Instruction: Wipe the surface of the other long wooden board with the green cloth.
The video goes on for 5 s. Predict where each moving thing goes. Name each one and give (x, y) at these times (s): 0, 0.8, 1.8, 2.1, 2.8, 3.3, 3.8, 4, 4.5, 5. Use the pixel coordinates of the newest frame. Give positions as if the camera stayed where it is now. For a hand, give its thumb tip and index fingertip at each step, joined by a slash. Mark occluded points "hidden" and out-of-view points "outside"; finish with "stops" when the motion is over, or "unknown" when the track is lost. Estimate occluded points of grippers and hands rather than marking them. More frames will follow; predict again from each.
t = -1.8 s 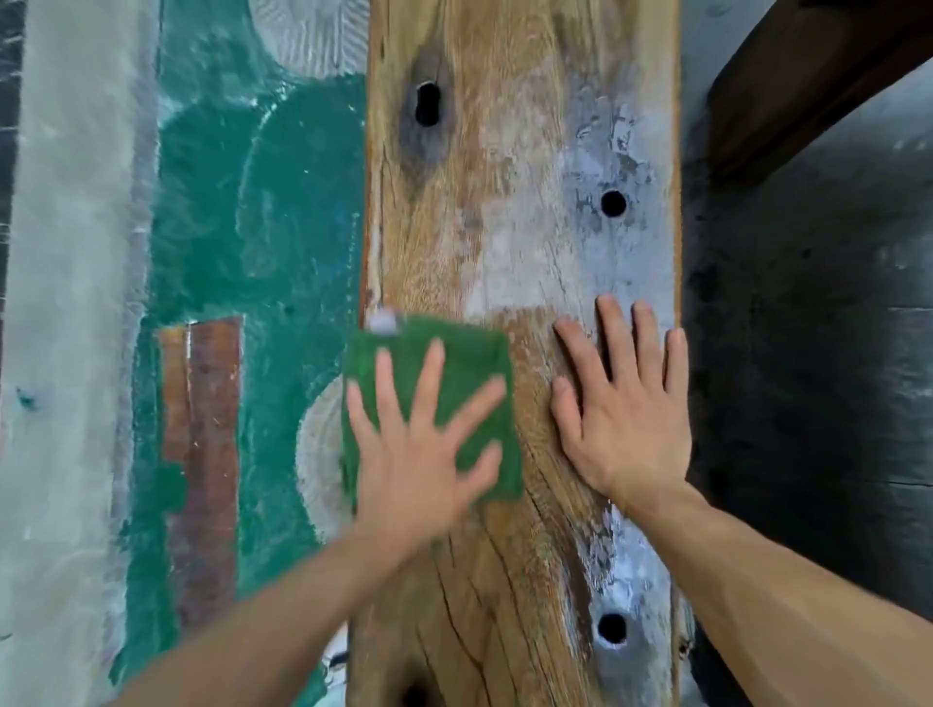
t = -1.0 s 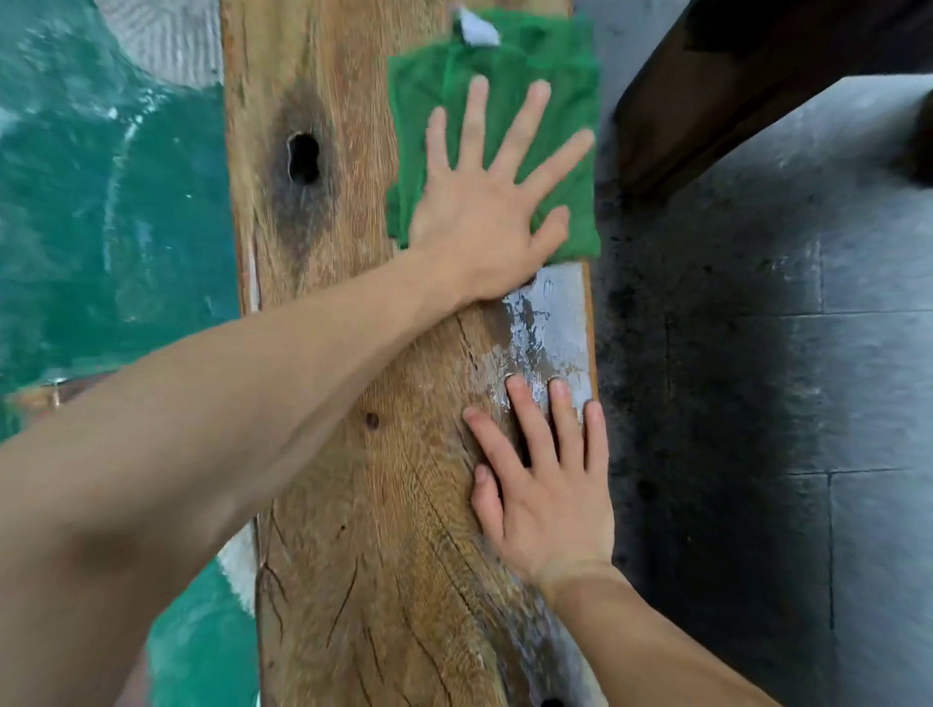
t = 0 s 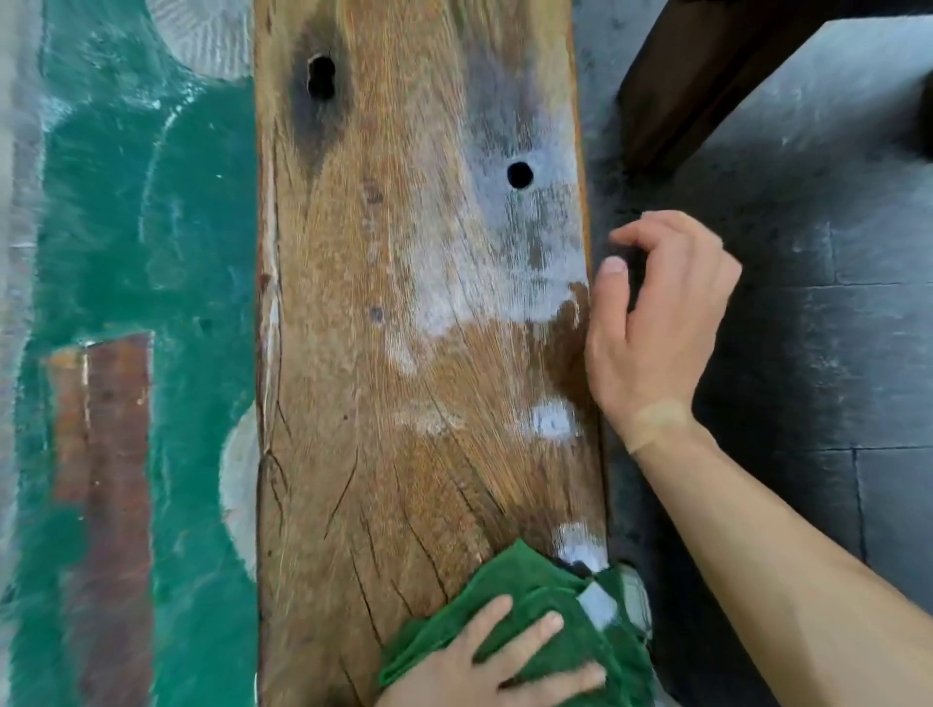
green cloth: (522, 638) (388, 526) outside outside outside (379, 50) outside (480, 149) outside outside
left hand: (521, 674)/(558, 623) (421, 442)/(415, 414) outside (430, 59)/(479, 8) (357, 16)/outside (418, 116)/(447, 44) outside (484, 209)/(523, 157) outside outside
right hand: (630, 258)/(631, 237) (455, 139)/(472, 94) (456, 158)/(475, 90) (455, 156)/(473, 91) (457, 158)/(460, 98) (502, 67)/(512, 57) outside outside outside outside

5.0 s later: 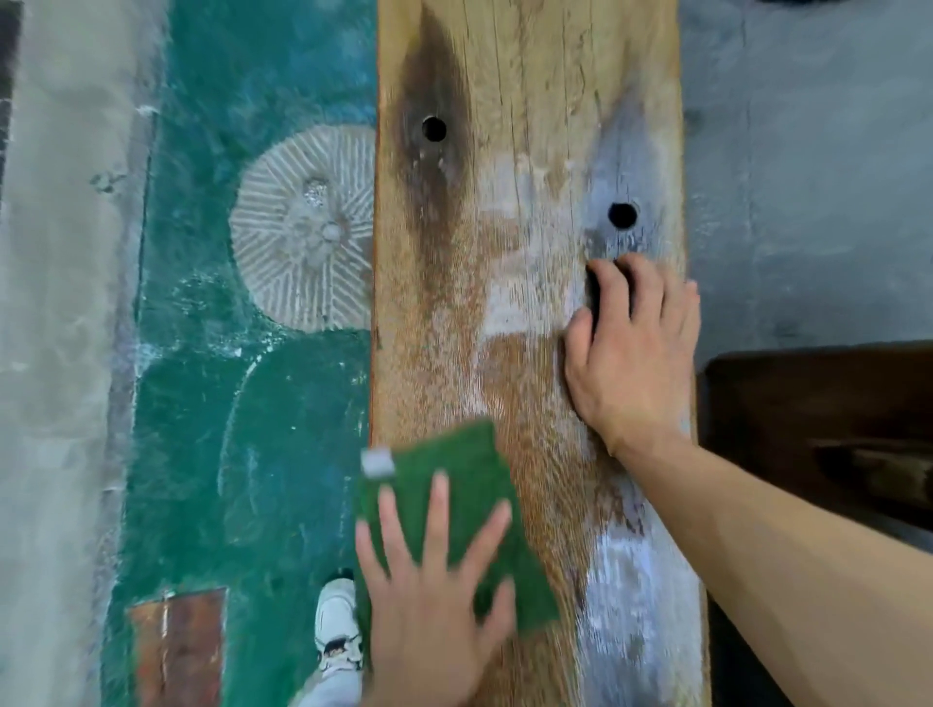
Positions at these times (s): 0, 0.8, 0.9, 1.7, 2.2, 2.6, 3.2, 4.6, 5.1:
green cloth: (449, 532) (491, 70) (560, 113) (577, 337) (583, 79) (575, 572) (440, 9) (521, 69) (599, 174)
left hand: (514, 513)/(504, 433) (575, 122)/(559, 51) (616, 171)/(616, 93) (630, 424)/(663, 348) (632, 114)/(620, 55) (622, 590)/(621, 503) (508, 46)/outside (521, 121)/(555, 50) (662, 245)/(685, 175)
right hand: (590, 311)/(608, 268) (589, 316)/(608, 272) (587, 317)/(606, 272) (726, 260)/(736, 263) (768, 244)/(773, 246) (626, 128)/(640, 87) (585, 143)/(605, 81) (591, 154)/(611, 127) (720, 87)/(769, 39)

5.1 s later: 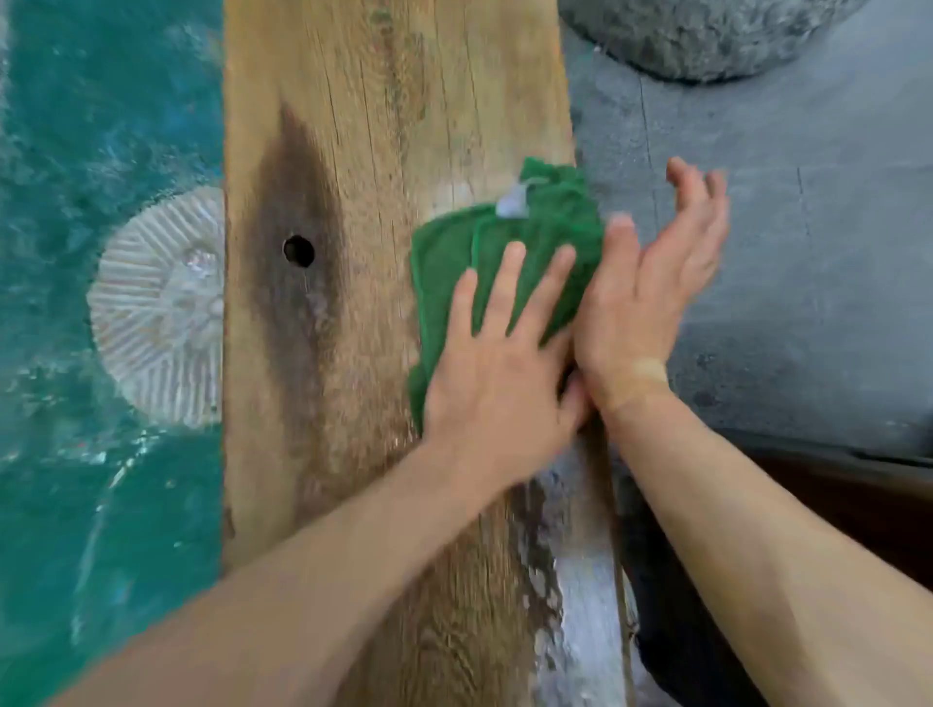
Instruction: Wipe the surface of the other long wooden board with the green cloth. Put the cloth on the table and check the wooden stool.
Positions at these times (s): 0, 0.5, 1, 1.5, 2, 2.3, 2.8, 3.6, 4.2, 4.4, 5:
green cloth: (503, 289) (436, 138) outside outside hidden hidden hidden hidden hidden hidden hidden

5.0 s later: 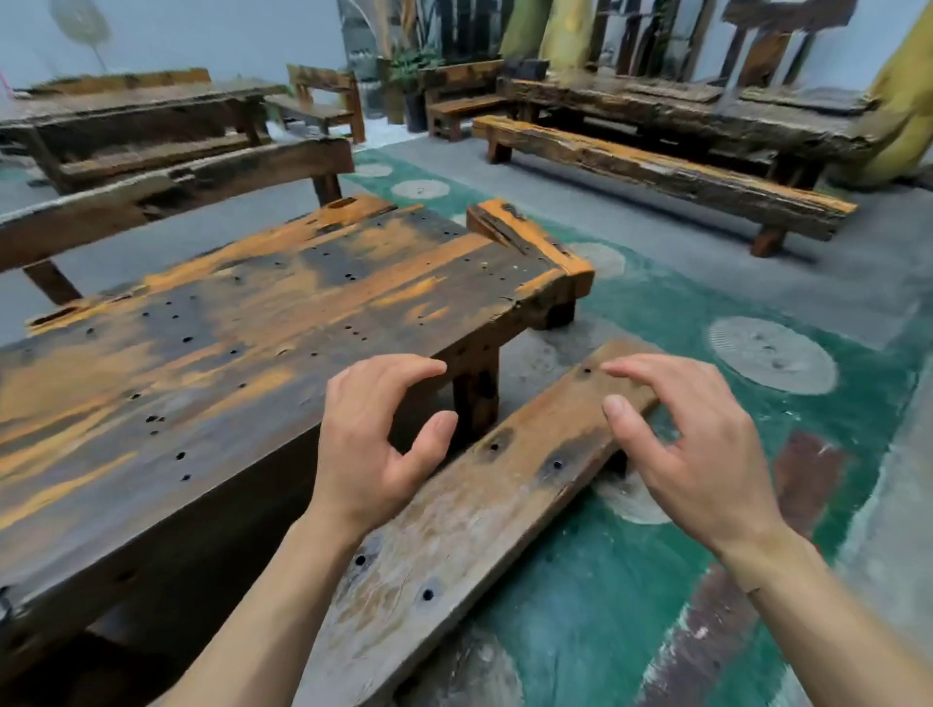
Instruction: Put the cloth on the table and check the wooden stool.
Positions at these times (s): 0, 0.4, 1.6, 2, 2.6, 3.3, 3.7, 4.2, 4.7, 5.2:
left hand: (438, 402)/(438, 371) (611, 348)/(602, 324) (823, 204)/(816, 198) (858, 168)/(850, 165) (861, 121)/(855, 121) (866, 98)/(855, 98) (799, 88)/(789, 88) (730, 80)/(721, 81) (686, 73)/(676, 74) (628, 78)/(618, 79)
right hand: (616, 393)/(609, 371) (782, 388)/(779, 369) outside outside outside outside (850, 81)/(846, 82) (771, 69)/(768, 70) (714, 65)/(710, 68) (645, 67)/(641, 70)

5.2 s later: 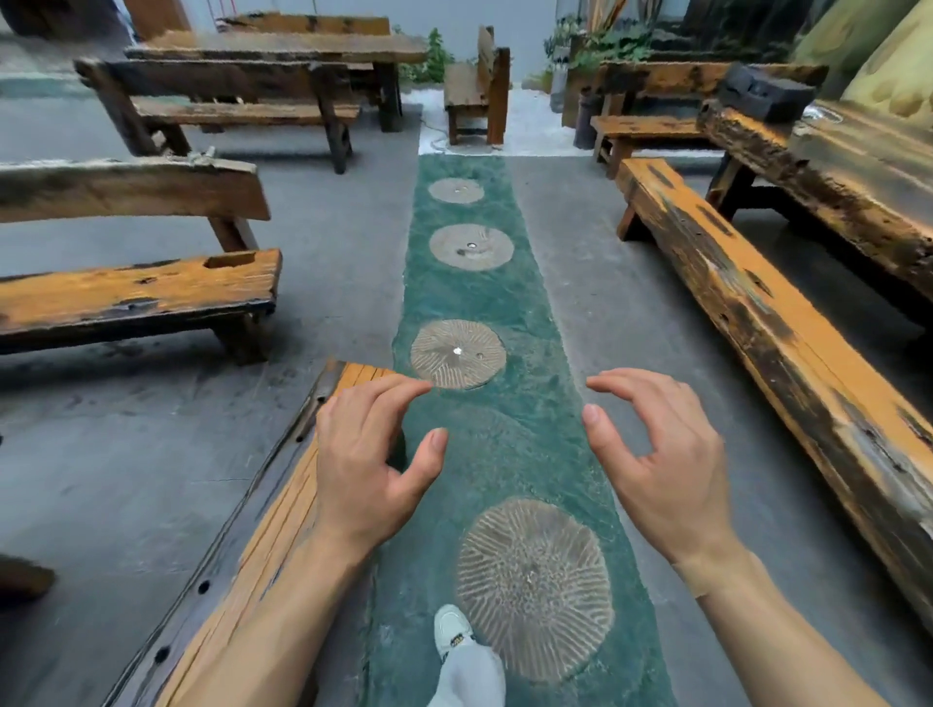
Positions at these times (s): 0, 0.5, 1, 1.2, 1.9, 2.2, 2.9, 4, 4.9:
short orange-and-black wooden stool: (259, 547) (259, 547) (259, 547) (259, 547) (259, 547) (303, 489) (313, 479) (288, 482) (282, 485)
left hand: (434, 426)/(422, 390) (332, 280)/(324, 285) (358, 282)/(350, 291) (369, 308)/(360, 316) (382, 456)/(357, 457) (379, 457)/(354, 454) (378, 456)/(352, 454) (337, 439)/(312, 440) (320, 437)/(294, 436)
right hand: (597, 406)/(597, 390) (416, 234)/(417, 240) (384, 233)/(381, 238) (387, 264)/(385, 270) (390, 421)/(381, 413) (386, 432)/(373, 415) (385, 437)/(371, 414) (340, 422)/(321, 403) (322, 420)/(302, 402)

